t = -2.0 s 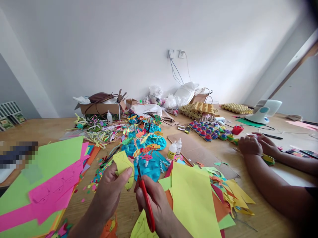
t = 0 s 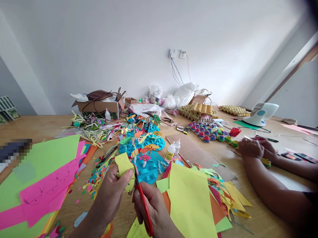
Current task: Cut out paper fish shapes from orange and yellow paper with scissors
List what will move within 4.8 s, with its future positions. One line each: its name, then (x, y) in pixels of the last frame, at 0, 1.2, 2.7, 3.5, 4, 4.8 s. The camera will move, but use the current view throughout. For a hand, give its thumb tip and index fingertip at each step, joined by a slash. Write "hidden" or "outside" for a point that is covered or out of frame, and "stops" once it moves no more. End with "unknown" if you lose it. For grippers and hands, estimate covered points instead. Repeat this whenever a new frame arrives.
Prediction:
red-handled scissors: (141, 190) (142, 193) (155, 193) (142, 198) stops
yellow paper fish cutout: (125, 168) (128, 171) (133, 163) (132, 165) (134, 167) (135, 168)
left hand: (136, 170)/(136, 173) (138, 171)/(138, 174) (131, 165)/(130, 170) (133, 166)/(135, 163) (134, 170)/(135, 170) (134, 170)/(137, 171)
right hand: (135, 187)/(134, 207) (136, 192)/(139, 212) (146, 187)/(151, 206) (130, 200)/(137, 218) (133, 198)/(137, 218) (135, 196)/(138, 218)

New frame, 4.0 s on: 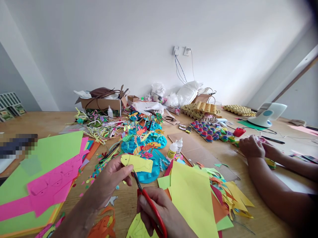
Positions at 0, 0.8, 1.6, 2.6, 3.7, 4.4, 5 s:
red-handled scissors: (144, 193) (145, 194) (145, 196) (146, 200) (147, 201) (147, 200) (169, 170)
yellow paper fish cutout: (137, 163) (138, 164) (139, 168) (141, 171) (142, 173) (142, 173) (147, 173)
left hand: (137, 166)/(137, 166) (137, 166)/(139, 167) (138, 167)/(139, 171) (139, 171)/(141, 173) (140, 173)/(141, 177) (140, 171)/(140, 175) (145, 176)/(145, 179)
right hand: (136, 194)/(139, 212) (138, 192)/(140, 213) (138, 202)/(148, 217) (142, 202)/(152, 216) (143, 205)/(154, 218) (144, 205)/(154, 218) (154, 174)/(158, 171)

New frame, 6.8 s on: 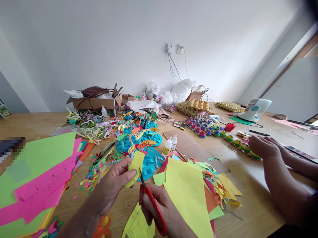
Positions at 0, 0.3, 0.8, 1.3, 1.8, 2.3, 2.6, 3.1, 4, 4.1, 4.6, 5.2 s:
yellow paper fish cutout: (135, 167) (135, 169) (135, 170) (135, 170) (135, 171) (135, 172) (135, 172) (135, 173) (135, 176) (135, 176) (134, 177) (133, 180)

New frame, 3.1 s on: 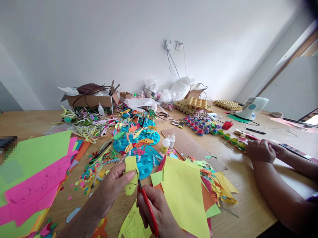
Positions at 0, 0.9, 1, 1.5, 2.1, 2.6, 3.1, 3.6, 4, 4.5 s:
yellow paper fish cutout: (131, 173) (131, 176) (131, 176) (130, 178) (128, 181) (128, 181) (129, 182) stops
left hand: (138, 173)/(143, 165) (138, 173)/(144, 162) (138, 173)/(144, 162) (137, 172)/(144, 162) (136, 174)/(144, 166) (135, 174)/(142, 166) (135, 174)/(143, 167) (135, 172)/(137, 179) (133, 172)/(135, 179) (134, 172)/(141, 173)
right hand: (138, 191)/(141, 209) (137, 193)/(143, 210) (136, 193)/(142, 210) (136, 194)/(143, 210) (135, 194)/(143, 210) (135, 195)/(143, 210) (135, 194)/(144, 211) (135, 195)/(143, 209) (135, 196)/(145, 209) (135, 198)/(144, 210)

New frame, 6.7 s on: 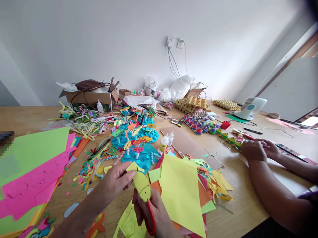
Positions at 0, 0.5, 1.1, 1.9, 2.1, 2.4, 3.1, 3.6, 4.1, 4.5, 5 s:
yellow paper fish cutout: (141, 182) (141, 182) (140, 185) (142, 184) (142, 184) (141, 186) (139, 191) (136, 194) (137, 196) (133, 201) (127, 209)
left hand: (138, 170)/(134, 179) (136, 171)/(134, 177) (137, 173)/(131, 182) (138, 172)/(134, 180) (137, 170)/(132, 181) (137, 171)/(130, 182) (136, 173)/(130, 184) (138, 174)/(128, 184) (139, 176)/(129, 185) (136, 178)/(128, 188) (135, 184)/(126, 193)
right hand: (135, 187)/(130, 206) (136, 188)/(131, 206) (133, 191)/(129, 209) (132, 192)/(130, 208) (132, 193)/(129, 206) (136, 195)/(128, 204) (138, 196)/(128, 207) (133, 197)/(128, 209) (134, 195)/(128, 210) (135, 196)/(140, 215) (138, 204)/(150, 219)

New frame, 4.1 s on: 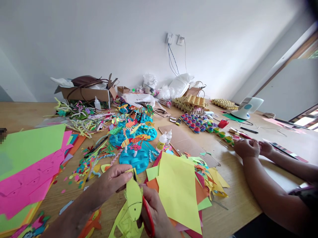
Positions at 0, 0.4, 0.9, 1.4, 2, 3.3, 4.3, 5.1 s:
red-handled scissors: (144, 201) (142, 198) (143, 200) (146, 201) (148, 173) (163, 160) (163, 162) (157, 162)
yellow paper fish cutout: (134, 194) (129, 199) (124, 207) (121, 210) (122, 205) (137, 157) (141, 157) (129, 158)
left hand: (136, 174)/(126, 183) (133, 176)/(125, 186) (132, 182)/(123, 191) (131, 187)/(121, 192) (134, 186)/(125, 190) (137, 171)/(140, 170) (135, 164)/(132, 158) (136, 165)/(135, 162)
right hand: (131, 193)/(125, 208) (131, 194)/(137, 212) (135, 202)/(147, 216) (140, 207)/(154, 211) (136, 186)/(142, 180) (151, 159)/(154, 160) (150, 160)/(153, 162) (143, 162)/(147, 162)

